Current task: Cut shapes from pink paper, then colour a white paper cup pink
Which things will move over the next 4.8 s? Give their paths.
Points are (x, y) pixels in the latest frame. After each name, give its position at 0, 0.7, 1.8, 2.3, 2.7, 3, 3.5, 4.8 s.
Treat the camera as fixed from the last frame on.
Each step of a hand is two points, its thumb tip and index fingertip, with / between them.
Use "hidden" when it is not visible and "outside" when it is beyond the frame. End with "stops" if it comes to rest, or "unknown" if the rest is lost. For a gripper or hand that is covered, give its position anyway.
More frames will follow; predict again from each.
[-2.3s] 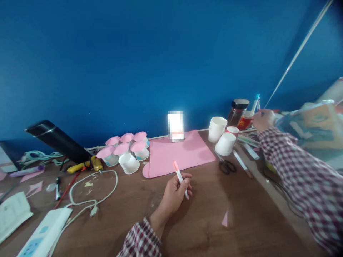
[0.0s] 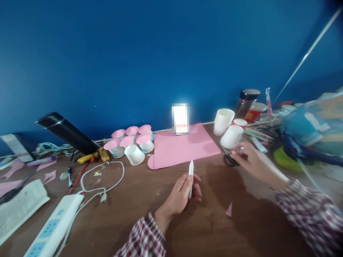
white marker pen with pink end: (191, 179) (191, 179) (184, 176) (193, 170) (194, 174) (198, 165) (209, 156) (207, 160)
short white paper cup: (135, 155) (135, 155) (135, 155) (135, 155) (132, 157) (157, 160) (172, 163) (172, 165)
left hand: (192, 175)/(199, 182) (195, 176)/(199, 180) (183, 173)/(194, 165) (143, 155)/(123, 153) (143, 155)/(126, 152) (155, 161)/(153, 153) (164, 159)/(175, 155) (163, 160)/(174, 156)

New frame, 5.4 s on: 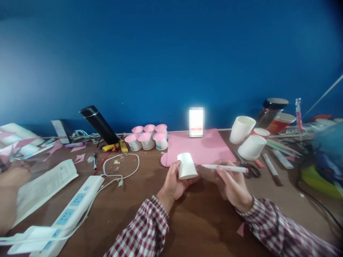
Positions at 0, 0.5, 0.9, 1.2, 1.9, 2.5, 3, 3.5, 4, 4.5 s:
white marker pen with pink end: (225, 168) (226, 172) (225, 164) (214, 146) stops
right hand: (217, 166)/(216, 164) (216, 169)/(214, 166) (216, 160)/(215, 162) (207, 143)/(208, 150) (212, 141)/(212, 144) stops

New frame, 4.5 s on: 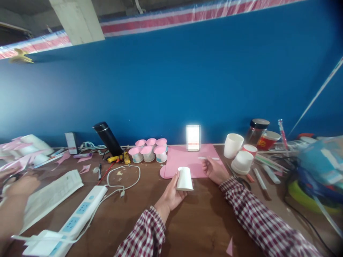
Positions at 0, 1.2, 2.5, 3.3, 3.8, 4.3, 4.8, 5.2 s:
short white paper cup: (184, 179) (192, 188) (200, 192) stops
left hand: (179, 172)/(189, 174) (188, 181)/(193, 177) (175, 167)/(177, 166) (172, 172)/(173, 172) (166, 235)/(168, 240) unknown

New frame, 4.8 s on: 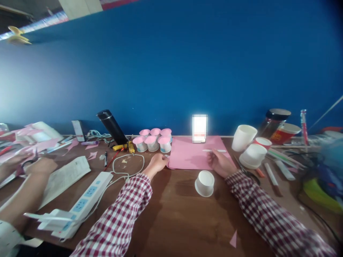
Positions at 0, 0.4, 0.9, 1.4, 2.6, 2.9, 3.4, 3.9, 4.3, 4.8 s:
pink paper circle: (167, 162) hidden hidden hidden hidden (167, 170) (162, 170) (161, 170) stops
left hand: (169, 159)/(167, 164) (170, 159)/(170, 160) (171, 159)/(171, 157) (172, 157)/(174, 154) (181, 169)/(181, 158) (171, 172)/(174, 163) (168, 175)/(160, 160) (165, 173)/(163, 162) (165, 171)/(164, 160) (157, 169)/(157, 163)

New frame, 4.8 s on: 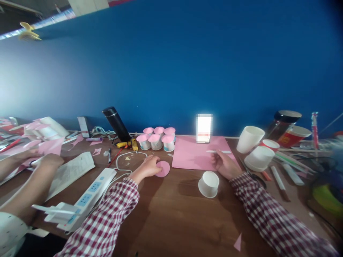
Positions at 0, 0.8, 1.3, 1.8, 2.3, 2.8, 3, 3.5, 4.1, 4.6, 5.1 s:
pink paper circle: (162, 168) (162, 169) (160, 159) (161, 157) (178, 158) (185, 153) (185, 151) (187, 149) stops
left hand: (161, 168)/(160, 161) (159, 169)/(159, 162) (158, 159)/(160, 156) (160, 159)/(162, 153) (179, 161)/(180, 156) (186, 153)/(185, 152) (186, 151)/(183, 150) (182, 151)/(182, 148) (193, 165)/(196, 163) (197, 167)/(200, 167) (198, 167)/(200, 168)

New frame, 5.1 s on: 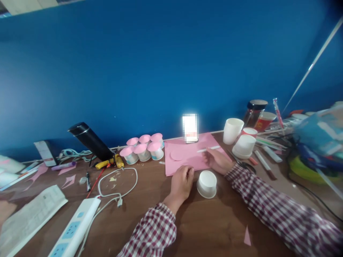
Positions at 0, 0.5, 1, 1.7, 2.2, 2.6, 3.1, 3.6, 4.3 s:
short white paper cup: (207, 184) (207, 184) (207, 184) (208, 184) (196, 170) (188, 167) (183, 167) (184, 167) (190, 161)
left hand: (192, 169)/(195, 170) (193, 170)/(195, 170) (193, 170)/(195, 169) (208, 191)/(196, 167) (201, 174)/(191, 165) (183, 168)/(186, 164) (177, 164)/(183, 161) (178, 164)/(184, 162) (184, 157)/(190, 156)

